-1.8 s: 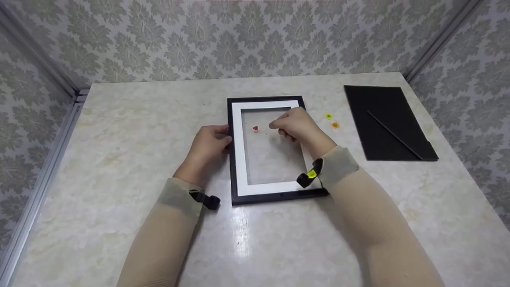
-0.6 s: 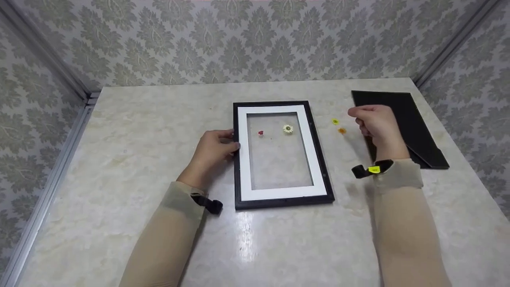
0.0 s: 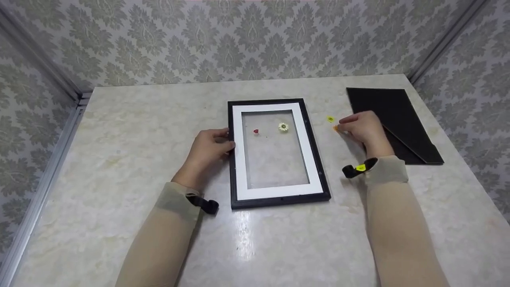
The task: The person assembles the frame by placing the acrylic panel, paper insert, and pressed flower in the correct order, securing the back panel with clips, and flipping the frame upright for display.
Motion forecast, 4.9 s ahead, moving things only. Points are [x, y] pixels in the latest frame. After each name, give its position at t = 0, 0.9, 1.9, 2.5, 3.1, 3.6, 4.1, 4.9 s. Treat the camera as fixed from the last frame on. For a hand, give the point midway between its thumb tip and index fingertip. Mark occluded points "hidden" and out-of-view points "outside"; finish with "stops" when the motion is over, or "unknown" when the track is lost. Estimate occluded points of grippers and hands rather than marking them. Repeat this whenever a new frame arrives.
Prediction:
orange pressed flower: [336, 128] [336, 127] [336, 126] [322, 118] [293, 131] [284, 159] [286, 162] [288, 162]
right hand: [333, 124] [332, 125] [331, 126] [318, 118] [290, 132] [282, 159] [282, 159] [316, 115]

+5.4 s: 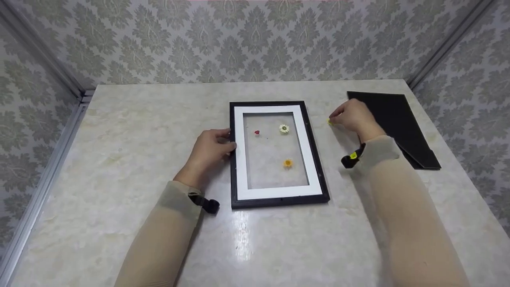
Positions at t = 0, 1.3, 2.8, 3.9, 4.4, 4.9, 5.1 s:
yellow pressed flower: [330, 120] [331, 120] [264, 151] [261, 162] stops
right hand: [326, 118] [327, 118] [262, 152] [272, 147] [317, 128] [386, 112] [393, 119]

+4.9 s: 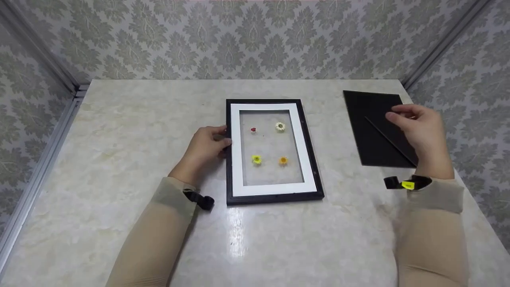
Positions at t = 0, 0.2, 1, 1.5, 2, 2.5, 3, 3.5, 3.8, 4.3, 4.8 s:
black frame back panel: [386, 128] [386, 128] [386, 129] [381, 129] [370, 127] [362, 113] [343, 110] [305, 119] [294, 128] [280, 136] [273, 142]
right hand: [381, 112] [388, 118] [403, 140] [400, 139] [398, 129] [390, 118] [371, 115] [336, 120] [323, 126] [308, 133] [301, 139]

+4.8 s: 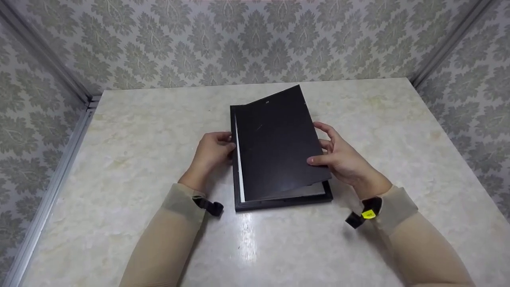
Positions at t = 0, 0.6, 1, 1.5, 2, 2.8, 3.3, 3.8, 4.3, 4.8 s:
right hand: [306, 141] [303, 147] [301, 149] [302, 151] [303, 153] [301, 152] [300, 139] [300, 142] stops

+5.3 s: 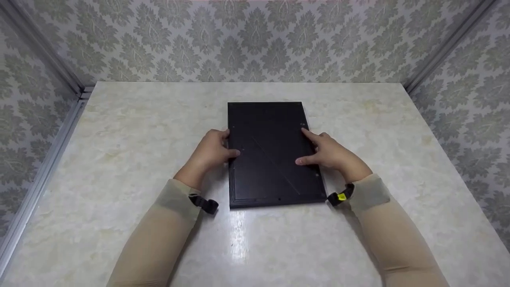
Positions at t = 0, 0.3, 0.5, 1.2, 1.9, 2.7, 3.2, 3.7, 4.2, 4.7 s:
left hand: [229, 139] [230, 138] [229, 142] [231, 177] [233, 176] [229, 168] [229, 161] [231, 149] [231, 160] [231, 160]
right hand: [294, 142] [299, 144] [299, 148] [299, 148] [298, 147] [299, 147] [299, 147] [300, 147] [299, 147] [296, 157]

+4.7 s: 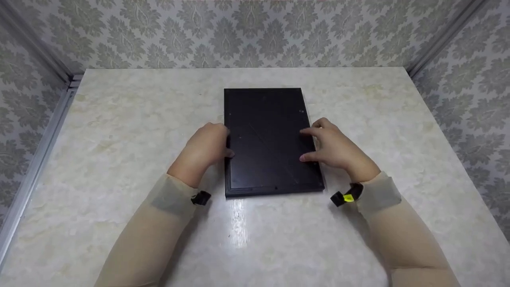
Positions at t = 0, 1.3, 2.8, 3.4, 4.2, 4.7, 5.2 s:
left hand: [227, 150] [224, 160] stops
right hand: [294, 146] [289, 169] [288, 171] [287, 157] [262, 100] stops

